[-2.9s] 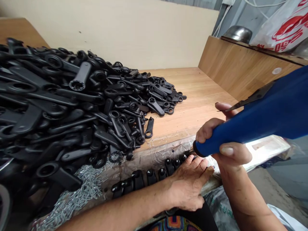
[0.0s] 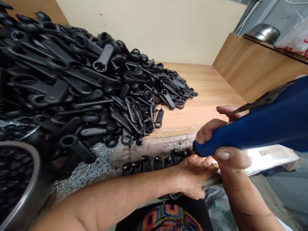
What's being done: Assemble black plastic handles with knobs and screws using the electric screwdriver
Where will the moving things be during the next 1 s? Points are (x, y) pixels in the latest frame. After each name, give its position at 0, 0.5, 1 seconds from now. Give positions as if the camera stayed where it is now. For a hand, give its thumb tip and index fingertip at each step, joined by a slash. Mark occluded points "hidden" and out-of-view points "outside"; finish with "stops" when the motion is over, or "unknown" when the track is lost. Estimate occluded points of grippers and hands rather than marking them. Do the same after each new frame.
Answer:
blue electric screwdriver: (255, 125) (234, 138) (235, 124)
left hand: (205, 189)/(221, 170) (207, 192)/(218, 177) (207, 191)/(217, 173)
right hand: (219, 154)/(224, 111) (199, 164)/(204, 134) (213, 148)/(221, 100)

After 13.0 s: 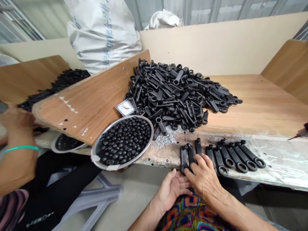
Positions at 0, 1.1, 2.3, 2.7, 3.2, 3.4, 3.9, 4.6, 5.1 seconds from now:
black plastic handle with knob: (184, 160) (173, 206) (168, 191) (170, 189) (165, 188) (164, 190) (169, 197) (166, 195) (166, 197)
black plastic handle with knob: (192, 157) (182, 188) (176, 178) (176, 183) (175, 186) (176, 186) (177, 186) (175, 184) (175, 184)
left hand: (176, 170)/(187, 177) (180, 190)/(187, 176) (170, 175)/(176, 164) (175, 177)/(178, 169) (175, 179)/(176, 167) (175, 179)/(176, 167) (178, 180)/(178, 170) (176, 177)/(179, 178) (176, 178)/(178, 181)
right hand: (189, 175)/(187, 174) (189, 224)/(179, 216) (178, 203)/(173, 198) (191, 203)/(180, 197) (181, 151)/(180, 152) (179, 151)/(179, 152) (181, 148)/(178, 150) (178, 167)/(174, 167) (177, 170)/(172, 171)

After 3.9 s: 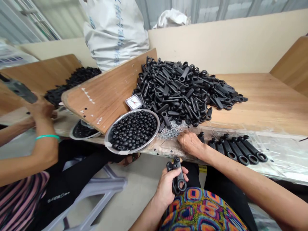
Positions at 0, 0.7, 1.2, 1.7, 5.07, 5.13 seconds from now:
black plastic handle with knob: (173, 178) (171, 174) (171, 176) (175, 177) (176, 151) (175, 152)
black plastic handle with knob: (180, 175) (178, 172) (178, 172) (183, 175) (202, 141) (205, 149)
left hand: (181, 168)/(181, 160) (179, 165)/(182, 167) (180, 165)/(181, 169) (181, 165)/(184, 169) (174, 153)/(180, 144) (173, 154)/(179, 146)
right hand: (184, 141)/(182, 143) (182, 155)/(178, 155) (180, 158)/(176, 159) (185, 160)/(185, 163) (208, 151)/(207, 155) (200, 144)/(197, 145)

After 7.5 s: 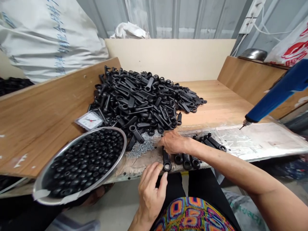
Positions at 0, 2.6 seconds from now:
blue electric screwdriver: (276, 96) (278, 102)
black plastic handle with knob: (159, 178) (172, 156)
left hand: (164, 174)/(164, 166) (178, 167)/(178, 156)
right hand: (168, 146)/(166, 147) (261, 106)/(285, 95)

